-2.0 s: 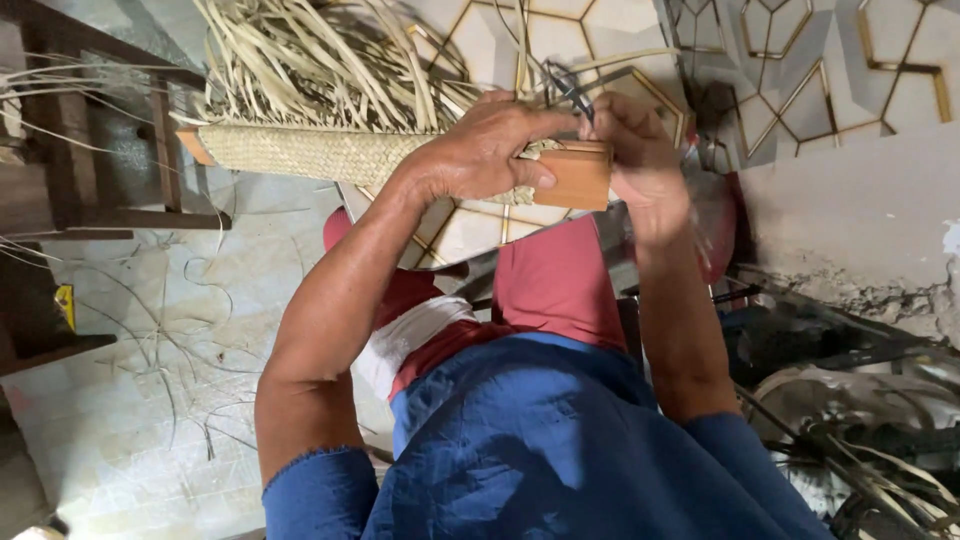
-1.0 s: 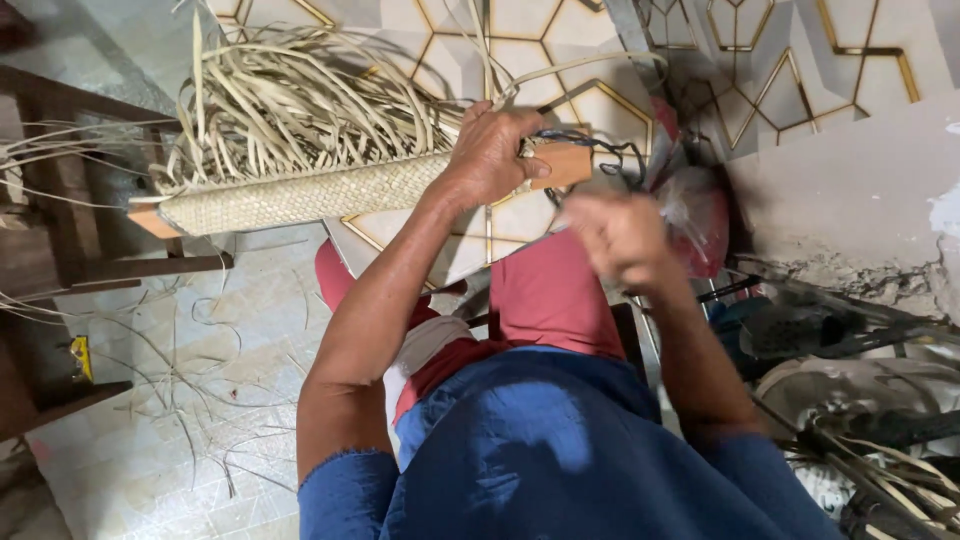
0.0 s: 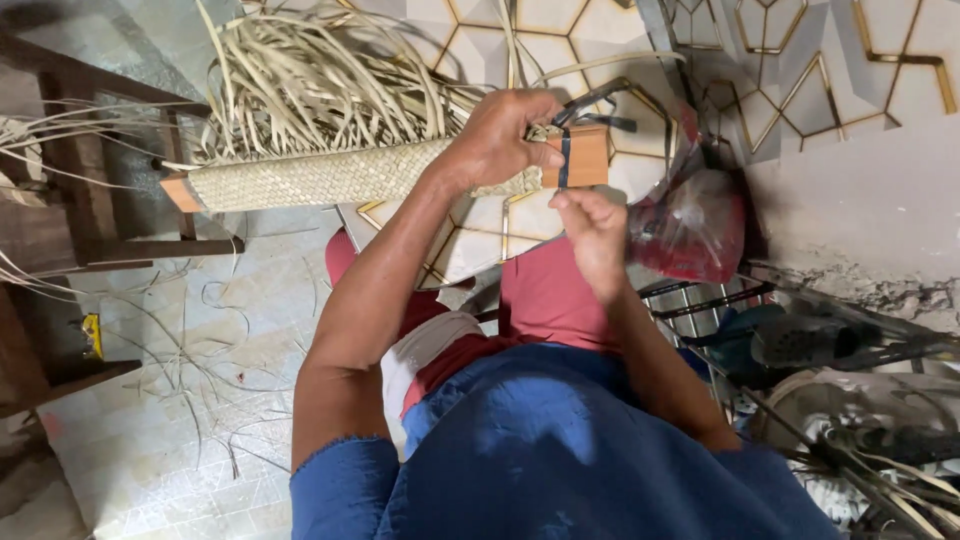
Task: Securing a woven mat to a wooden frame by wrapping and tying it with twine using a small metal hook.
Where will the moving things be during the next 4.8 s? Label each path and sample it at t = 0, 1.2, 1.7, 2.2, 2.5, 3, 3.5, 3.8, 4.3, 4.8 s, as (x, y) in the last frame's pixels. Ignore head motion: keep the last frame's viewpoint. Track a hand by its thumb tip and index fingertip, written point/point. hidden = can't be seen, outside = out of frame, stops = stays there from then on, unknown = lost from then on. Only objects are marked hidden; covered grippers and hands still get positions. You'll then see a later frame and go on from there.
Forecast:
black twine: (566, 138) (575, 131) (592, 161) (581, 123) (582, 125) (577, 137) (577, 130) (572, 146) stops
left hand: (563, 165)/(563, 129) (587, 136)/(554, 150) (566, 170)/(572, 173) (576, 179)/(577, 171) (568, 199)/(572, 182) (546, 207)/(571, 167) (546, 200)/(574, 167) (594, 131)/(556, 137) (586, 126)/(571, 138) (583, 119)/(561, 131)
right hand: (560, 199)/(552, 205) (574, 145)/(585, 145) (575, 127)/(574, 133) unknown

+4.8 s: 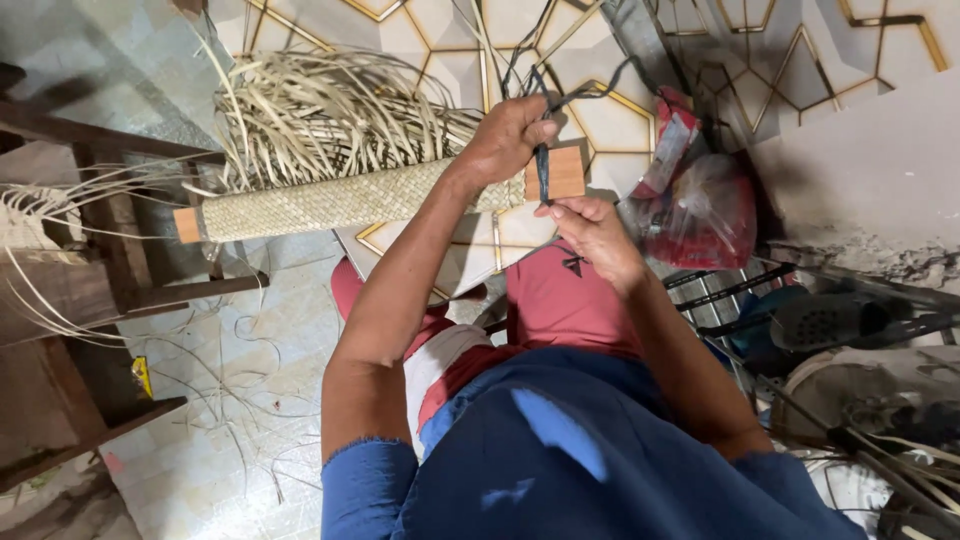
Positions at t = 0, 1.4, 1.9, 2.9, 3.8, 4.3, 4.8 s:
woven straw mat on wooden slats: (375, 191) (388, 243) (376, 244) (376, 244) (377, 252) (396, 246) (375, 255)
black twine: (543, 156) (558, 158) (554, 161) (563, 176) (550, 161) (542, 160) (543, 157)
left hand: (556, 124)/(535, 137) (547, 186)/(555, 186) (558, 138)/(560, 139) (559, 155)/(573, 157) (540, 163)/(537, 144) (368, 52)/(356, 37) (516, 161)/(527, 155)
right hand: (553, 210)/(537, 211) (575, 150)/(578, 161) (560, 153)/(552, 157) (565, 152)/(560, 169) (560, 147)/(559, 158) stops

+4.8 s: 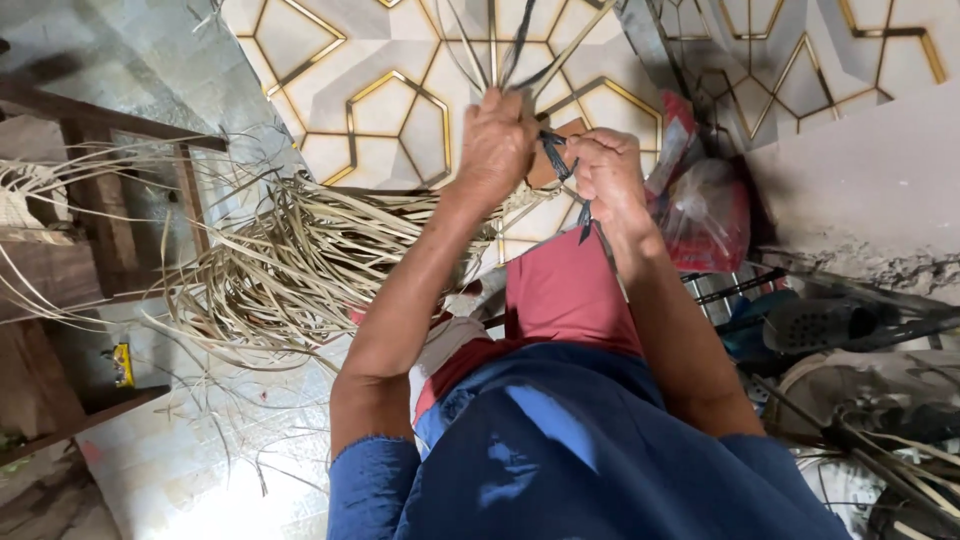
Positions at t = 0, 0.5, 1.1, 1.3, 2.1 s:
left hand: (525, 150)/(536, 144) (504, 91)/(513, 114) (509, 74)/(509, 94) (511, 84)/(507, 89) (541, 129)/(531, 146)
right hand: (566, 143)/(568, 154) (575, 169)/(578, 171) (573, 190)/(566, 165) (573, 190)/(563, 163) (575, 199)/(558, 169)

